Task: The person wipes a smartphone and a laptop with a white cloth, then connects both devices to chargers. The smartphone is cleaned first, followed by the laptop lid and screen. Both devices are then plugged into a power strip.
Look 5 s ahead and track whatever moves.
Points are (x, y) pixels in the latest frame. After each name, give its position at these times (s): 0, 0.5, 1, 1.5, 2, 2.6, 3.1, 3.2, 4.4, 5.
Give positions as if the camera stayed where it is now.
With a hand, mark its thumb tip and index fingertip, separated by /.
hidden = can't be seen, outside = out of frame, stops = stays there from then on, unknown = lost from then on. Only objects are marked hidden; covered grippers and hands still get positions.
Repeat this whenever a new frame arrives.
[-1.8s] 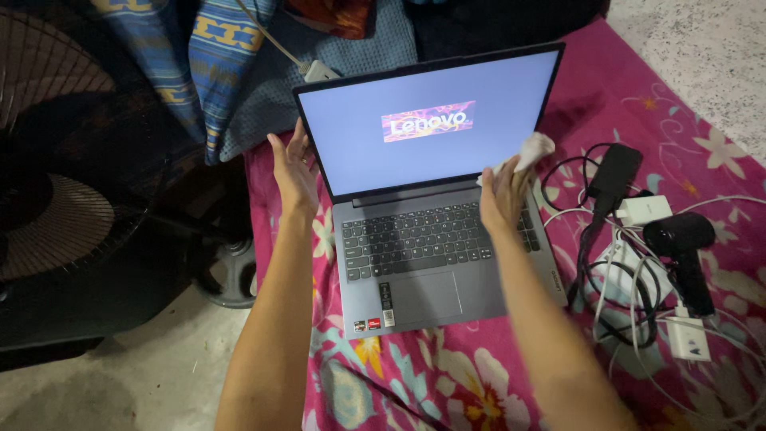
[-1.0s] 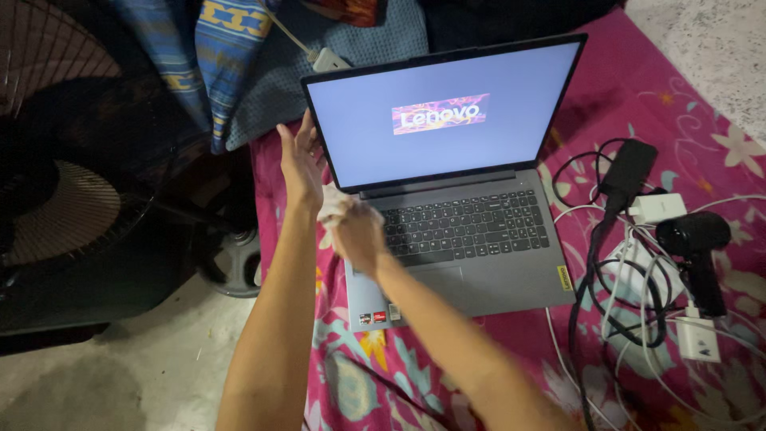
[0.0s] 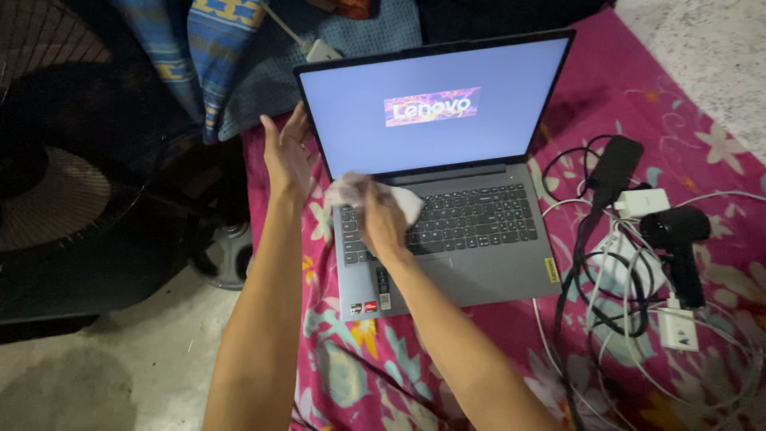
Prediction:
grey Lenovo laptop: (429, 181) (429, 181) (429, 181) (429, 181) (429, 181) (429, 181) (429, 181) (429, 181) (435, 183) (445, 223)
white cloth: (373, 195) (358, 266) (385, 292) (530, 199) (474, 179) (342, 231) (530, 204) (513, 217) (541, 254) (571, 249)
left hand: (261, 120)/(304, 104) (266, 174)/(304, 159) (306, 222)/(323, 204) (333, 239)/(330, 220) (331, 239)/(330, 221) (306, 240)/(314, 218) (302, 235)/(316, 215) (299, 237)/(316, 215) (399, 85)/(394, 42) (418, 162)/(406, 160)
right hand: (367, 201)/(369, 181) (364, 289)/(347, 283) (405, 308)/(390, 296) (520, 227)/(549, 201) (457, 190)/(475, 164) (370, 253)/(342, 231) (527, 231)/(545, 208) (507, 243)/(527, 221) (555, 286)/(558, 261) (573, 268)/(568, 258)

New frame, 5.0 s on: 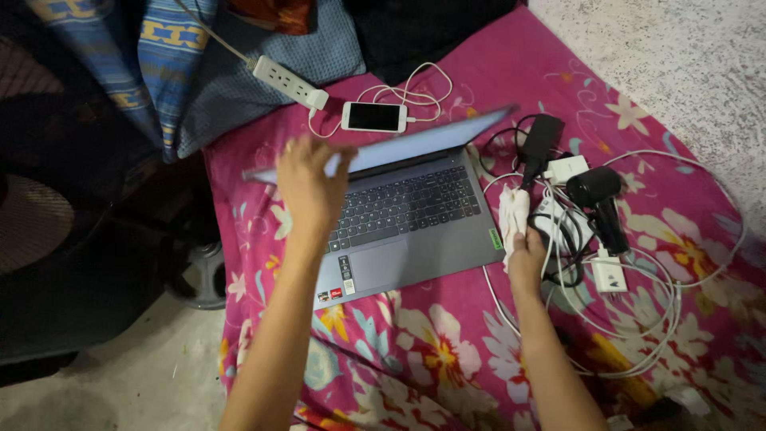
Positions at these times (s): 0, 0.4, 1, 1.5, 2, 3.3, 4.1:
grey Lenovo laptop: (389, 204) (395, 211) (399, 224) (399, 226) (401, 227) (413, 228) (413, 228)
white cloth: (513, 218) (517, 234) (509, 303) (530, 308) (530, 308) (526, 298) (498, 320)
black laptop charger with cable: (541, 141) (541, 141) (541, 141) (541, 141) (541, 141) (559, 140) (556, 137)
left hand: (354, 151)/(343, 150) (375, 244)/(370, 238) (387, 287)/(382, 281) (399, 295)/(400, 278) (402, 295)/(405, 276) (501, 313)/(494, 300) (493, 329)/(478, 326)
right hand: (518, 234)/(514, 227) (527, 244)/(535, 234) (521, 302)/(525, 297) (558, 227)/(557, 213) (598, 248)/(602, 236) (551, 284)/(556, 277) (539, 253)/(542, 250)

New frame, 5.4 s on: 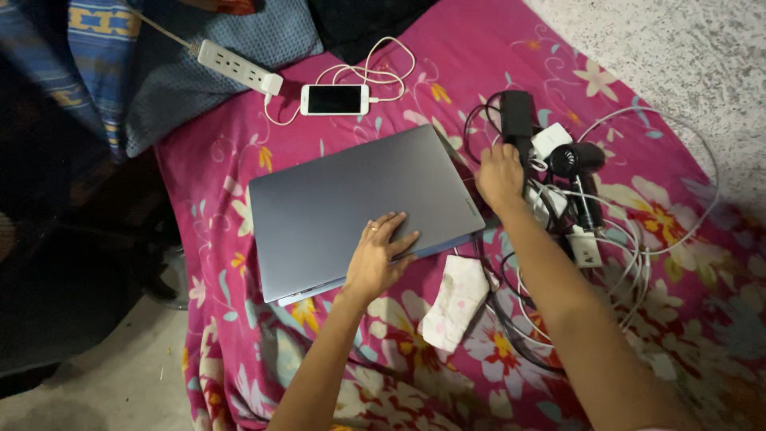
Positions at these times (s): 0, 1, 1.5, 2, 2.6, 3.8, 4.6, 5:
black laptop charger with cable: (516, 120) (535, 166) (509, 160) (493, 198) (497, 193) (495, 191) (491, 195) (503, 195)
left hand: (411, 261)/(416, 235) (410, 263)/(416, 239) (411, 268)/(418, 246) (363, 217)/(405, 218) (350, 176)/(364, 169) (364, 158)/(382, 163) (363, 226)/(372, 217) (450, 218)/(454, 228)
right hand: (479, 168)/(487, 158) (571, 235)/(564, 220) (496, 130)/(485, 141) (354, 226)/(345, 205) (484, 188)/(537, 165) (419, 231)/(434, 213) (554, 153)/(522, 152) (414, 284)/(417, 277)

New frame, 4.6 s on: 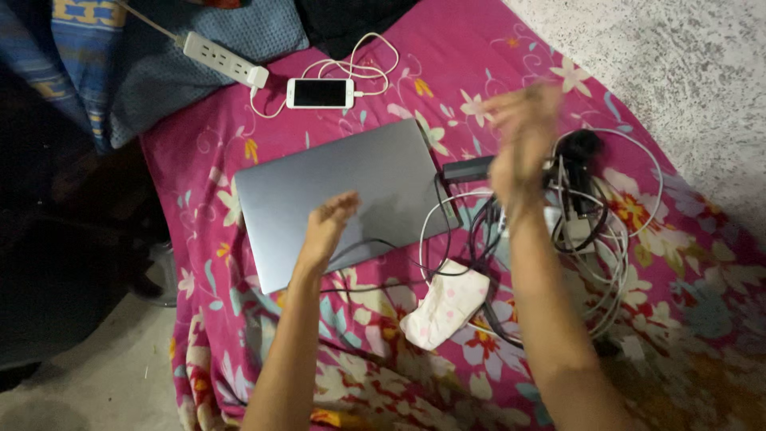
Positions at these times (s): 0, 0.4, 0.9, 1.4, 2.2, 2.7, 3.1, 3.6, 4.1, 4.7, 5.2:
grey Lenovo laptop: (343, 201) (343, 201) (343, 201) (343, 201) (343, 201) (343, 201) (343, 201) (343, 201) (343, 201) (343, 201) (343, 184)
black laptop charger with cable: (469, 170) (479, 169) (486, 165) (494, 163) (483, 163) (470, 158) (458, 153) (434, 154) (459, 143) (457, 144) (440, 145)
left hand: (348, 205)/(358, 198) (431, 195)/(435, 206) (482, 182)/(488, 194) (456, 164)/(464, 178) (385, 183)/(405, 201) (283, 176)/(328, 163) (260, 190)/(255, 170) (230, 189)/(231, 177) (228, 177)/(227, 170) (232, 171)/(229, 164) (232, 172)/(231, 164)
right hand: (521, 120)/(495, 125) (396, 255)/(399, 247) (569, 165)/(569, 166) (576, 123)/(579, 126) (518, 67)/(501, 67) (405, 119)/(392, 121) (351, 143)/(348, 145) (377, 81)/(364, 72) (320, 112)/(326, 106) (241, 154)/(255, 159) (235, 144)/(248, 149)

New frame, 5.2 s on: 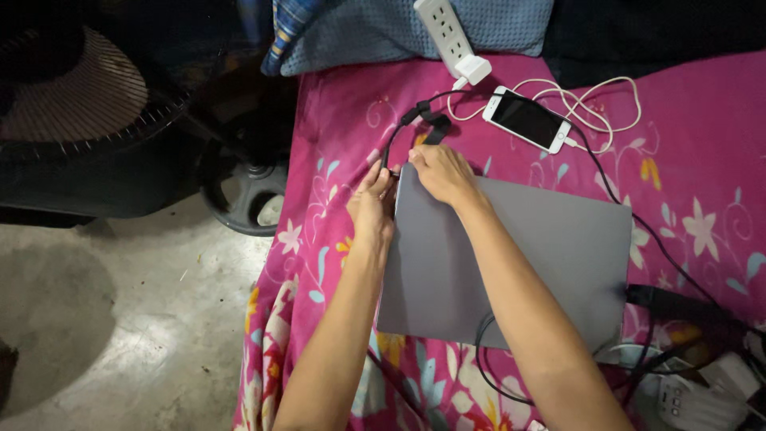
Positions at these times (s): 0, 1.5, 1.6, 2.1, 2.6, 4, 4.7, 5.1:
grey Lenovo laptop: (503, 257) (513, 249) (513, 249) (510, 249) (502, 264) (487, 254) stops
black laptop charger with cable: (670, 304) (670, 307) (670, 308) (674, 304) (682, 305) (740, 357) (726, 364) (719, 339)
left hand: (385, 173)/(386, 159) (416, 153)/(413, 136) (420, 155)/(415, 138) (408, 155)/(417, 143) (387, 178)/(392, 171) (567, 374)/(574, 332) (602, 331)/(609, 335) (610, 361)/(617, 334)
right hand: (413, 151)/(418, 158) (456, 119)/(452, 133) (459, 115)/(454, 128) (449, 119)/(451, 135) (414, 155)/(412, 159) outside/(754, 421) outside outside

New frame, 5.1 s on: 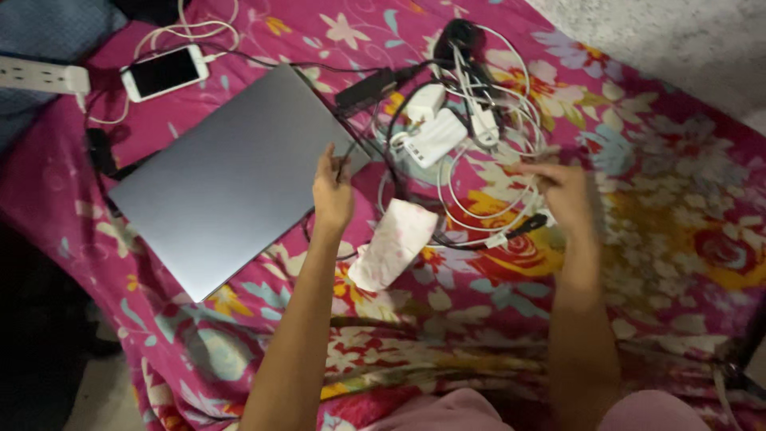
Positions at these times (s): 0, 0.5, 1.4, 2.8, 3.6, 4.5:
black laptop charger with cable: (366, 90) (375, 96) hidden (310, 98) (335, 111) outside
left hand: (343, 166)/(331, 147) (309, 182)/(304, 171) (293, 175)/(241, 138) (317, 58)/(328, 41) (233, 151)/(224, 147) (162, 155)/(145, 145)
right hand: (536, 184)/(524, 169) (532, 198)/(568, 186) unknown

